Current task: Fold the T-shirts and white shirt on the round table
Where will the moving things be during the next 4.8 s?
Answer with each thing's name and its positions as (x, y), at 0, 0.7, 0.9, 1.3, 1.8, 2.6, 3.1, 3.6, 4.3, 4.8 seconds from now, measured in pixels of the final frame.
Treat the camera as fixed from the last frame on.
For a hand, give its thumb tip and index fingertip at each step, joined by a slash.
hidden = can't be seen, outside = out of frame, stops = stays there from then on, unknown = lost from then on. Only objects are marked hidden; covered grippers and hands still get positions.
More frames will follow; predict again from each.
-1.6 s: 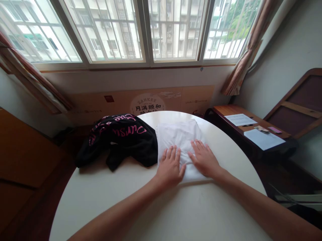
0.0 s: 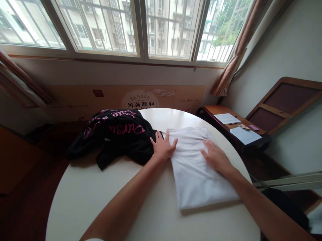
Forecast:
folded white shirt: (197, 165) (193, 165) (193, 164) (193, 163) (191, 163) (201, 161) (206, 154) (205, 140) (210, 139) (210, 139)
black T-shirt with pink lettering: (118, 134) (118, 134) (118, 134) (118, 134) (118, 134) (118, 134) (118, 134) (127, 135) (133, 137) (152, 134)
left hand: (176, 140)/(167, 132) (181, 153)/(181, 142) (181, 154)/(181, 142) (181, 154)/(181, 143) (182, 154)/(182, 142) (199, 210)/(196, 183) (166, 158)/(169, 150) (161, 159)/(164, 162) (180, 173)/(185, 173) (140, 145)/(145, 133)
right hand: (202, 148)/(204, 140) (193, 138)/(195, 132) (198, 136)/(202, 131) (203, 136)/(207, 132) (190, 145)/(189, 137) (193, 139)/(192, 132) (191, 155)/(194, 144) (191, 142)/(193, 133) (179, 162)/(172, 145) (227, 132)/(221, 130)

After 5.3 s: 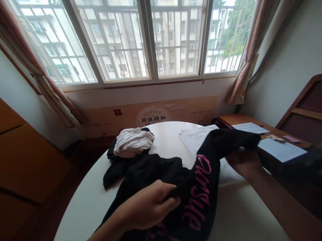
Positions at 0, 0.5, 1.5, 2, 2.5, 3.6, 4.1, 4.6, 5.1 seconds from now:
black T-shirt with pink lettering: (174, 191) (168, 194) (158, 174) (165, 189) (170, 200) (152, 182) (154, 187) (156, 185) (157, 185)
left hand: (178, 197)/(167, 203) (188, 199)/(172, 208) (171, 184)/(172, 178) outside unknown
right hand: (238, 136)/(220, 139) (209, 152)/(209, 152) (222, 143)/(223, 141) (199, 169)/(200, 140) (201, 170)/(189, 156) (221, 160)/(222, 161) (181, 198)/(190, 204) (183, 195)/(197, 208) unknown

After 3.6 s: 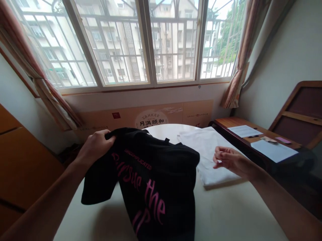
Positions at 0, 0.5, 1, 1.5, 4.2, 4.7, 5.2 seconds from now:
black T-shirt with pink lettering: (151, 184) (152, 187) (155, 183) (156, 184) (169, 188) (177, 176) (181, 169)
left hand: (117, 138)/(115, 139) (130, 144)/(125, 144) (133, 142)/(129, 145) (133, 142)/(130, 146) unknown
right hand: (217, 157)/(218, 159) (181, 194)/(189, 200) (183, 190)/(196, 204) unknown

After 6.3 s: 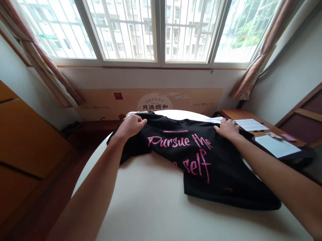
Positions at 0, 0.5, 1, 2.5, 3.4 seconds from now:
black T-shirt with pink lettering: (191, 155) (196, 151) (192, 148) (187, 169) (182, 158)
left hand: (147, 122)/(142, 128) (159, 146)/(166, 134) (179, 147)/(184, 140) (136, 121)/(131, 115) (129, 102)/(126, 99)
right hand: (215, 125)/(224, 121) (207, 150)/(202, 152) (212, 140)/(214, 142) (226, 162)/(211, 161) (211, 113)/(215, 110)

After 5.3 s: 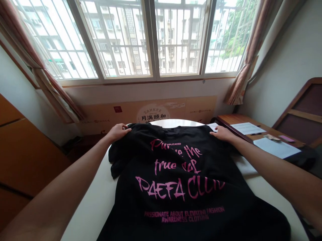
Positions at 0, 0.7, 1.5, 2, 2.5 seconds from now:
left hand: (131, 129)/(128, 128) (128, 121)/(124, 117) (161, 131)/(157, 131) (236, 228)/(227, 214) outside/(271, 237)
right hand: (210, 133)/(212, 131) (207, 126)/(211, 121) (183, 138)/(186, 130) stops

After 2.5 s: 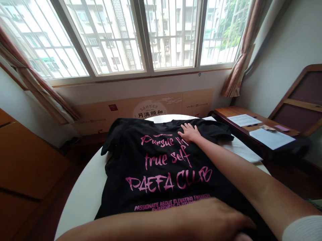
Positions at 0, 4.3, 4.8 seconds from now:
black T-shirt with pink lettering: (170, 171) (167, 166) (166, 164)
left hand: (251, 240)/(257, 223) (96, 120)/(91, 119) (113, 120)/(106, 117)
right hand: (178, 131)/(181, 125) (221, 113)/(222, 110) (202, 116)/(205, 112)

